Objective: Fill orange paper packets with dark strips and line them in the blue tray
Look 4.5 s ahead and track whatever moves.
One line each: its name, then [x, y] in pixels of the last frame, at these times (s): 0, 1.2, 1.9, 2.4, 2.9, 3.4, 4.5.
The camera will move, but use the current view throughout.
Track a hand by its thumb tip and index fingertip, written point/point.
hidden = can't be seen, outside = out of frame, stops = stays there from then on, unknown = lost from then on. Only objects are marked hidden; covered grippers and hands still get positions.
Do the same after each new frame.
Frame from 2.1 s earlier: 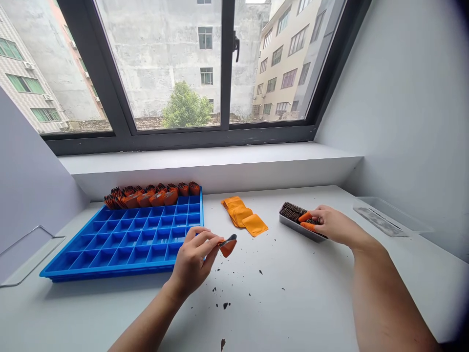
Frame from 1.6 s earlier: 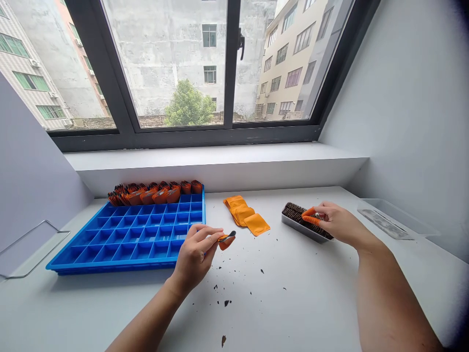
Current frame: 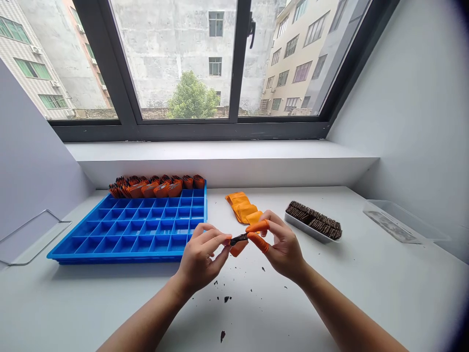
orange paper packet: [238, 246] [239, 239] [238, 242] [233, 245] [232, 249] [232, 248] [224, 223]
left hand: [227, 245]/[235, 238] [226, 243]/[238, 235] [228, 245]/[241, 235] [225, 242]/[236, 234] [226, 244]/[236, 238] [225, 242]/[234, 235] [214, 233]/[215, 225]
right hand: [250, 234]/[248, 233] [257, 236]/[255, 235] [248, 240]/[246, 237] [243, 239]/[243, 235] [241, 240]/[244, 240] [239, 241]/[237, 239] [234, 219]/[233, 221]

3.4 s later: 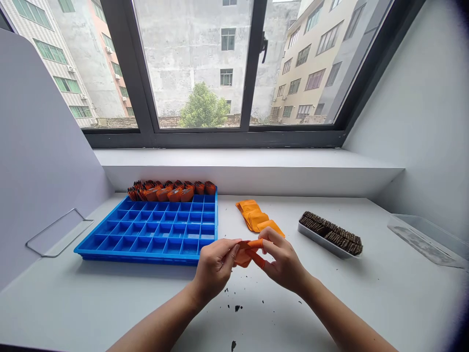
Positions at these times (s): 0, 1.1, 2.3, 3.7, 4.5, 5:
orange paper packet: [245, 254] [236, 229] [191, 190] [186, 193] hidden hidden
left hand: [238, 248]/[247, 242] [227, 239]/[228, 230] [220, 246]/[211, 231] [221, 246]/[213, 231] [218, 240]/[218, 240] [215, 241]/[218, 238]
right hand: [252, 248]/[250, 246] [247, 226]/[245, 227] [199, 189]/[193, 191] [191, 193]/[188, 194] [227, 190]/[230, 195] [271, 218]/[270, 222]

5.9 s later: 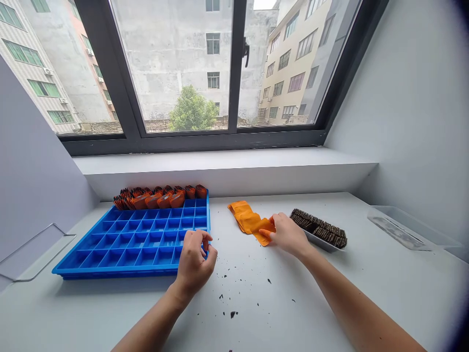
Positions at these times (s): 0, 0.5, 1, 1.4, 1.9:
orange paper packet: [265, 232] [244, 267] [242, 268] [240, 264] [233, 255]
left hand: [208, 246]/[212, 243] [229, 258]/[235, 256] [233, 272]/[240, 259] [235, 262]/[236, 266] [226, 252]/[229, 255]
right hand: [262, 228]/[270, 230] [236, 261]/[256, 257] [235, 260]/[253, 259] [238, 259]/[254, 259] [237, 249]/[244, 254]

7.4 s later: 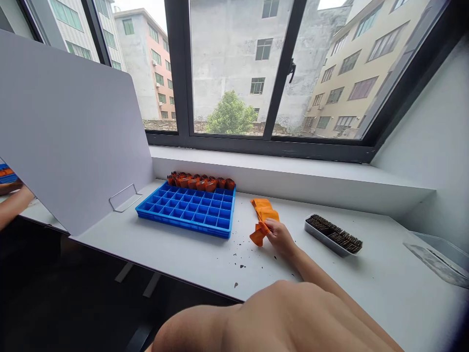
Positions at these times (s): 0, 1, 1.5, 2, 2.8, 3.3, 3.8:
orange paper packet: [258, 235] [258, 236] [260, 231] [263, 226] stops

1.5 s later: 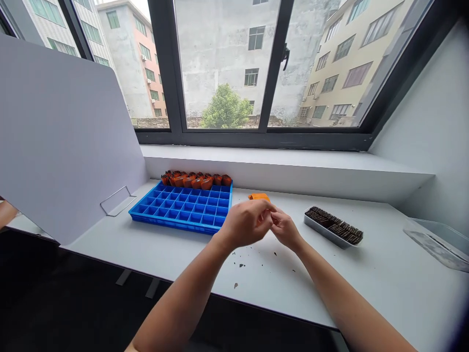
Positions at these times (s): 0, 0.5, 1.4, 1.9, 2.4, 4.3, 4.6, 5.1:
dark strip: hidden hidden hidden hidden hidden [293, 204] [272, 214] [270, 217]
left hand: [269, 218]/[276, 216] [256, 224]/[262, 215] [252, 220]/[256, 218] [252, 216]/[255, 219] [254, 220]/[257, 223] [255, 219]/[258, 219] stops

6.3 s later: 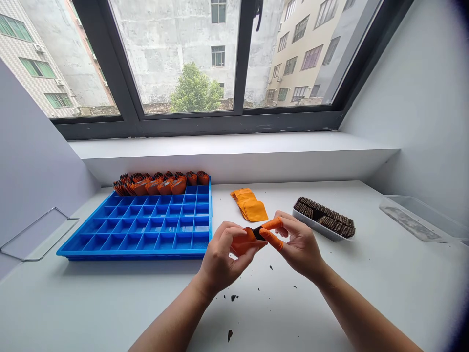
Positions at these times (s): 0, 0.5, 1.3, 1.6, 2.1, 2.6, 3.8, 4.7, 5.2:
orange paper packet: [245, 242] [242, 237] [240, 238] [234, 234] [244, 228] [186, 182] [179, 185] hidden hidden
left hand: [257, 248]/[249, 236] [252, 241]/[247, 236] [247, 241]/[246, 243] [243, 234]/[237, 240] [226, 222]/[226, 222] [230, 234]/[230, 238] [236, 241]/[229, 244] [230, 233]/[229, 238] [232, 233]/[231, 239]
right hand: [261, 230]/[264, 236] [256, 237]/[255, 233] [255, 248]/[243, 239] [250, 239]/[246, 225] [252, 225]/[249, 226] [180, 185]/[182, 185] [177, 186]/[178, 180] [259, 197]/[253, 205] [252, 214]/[264, 209]

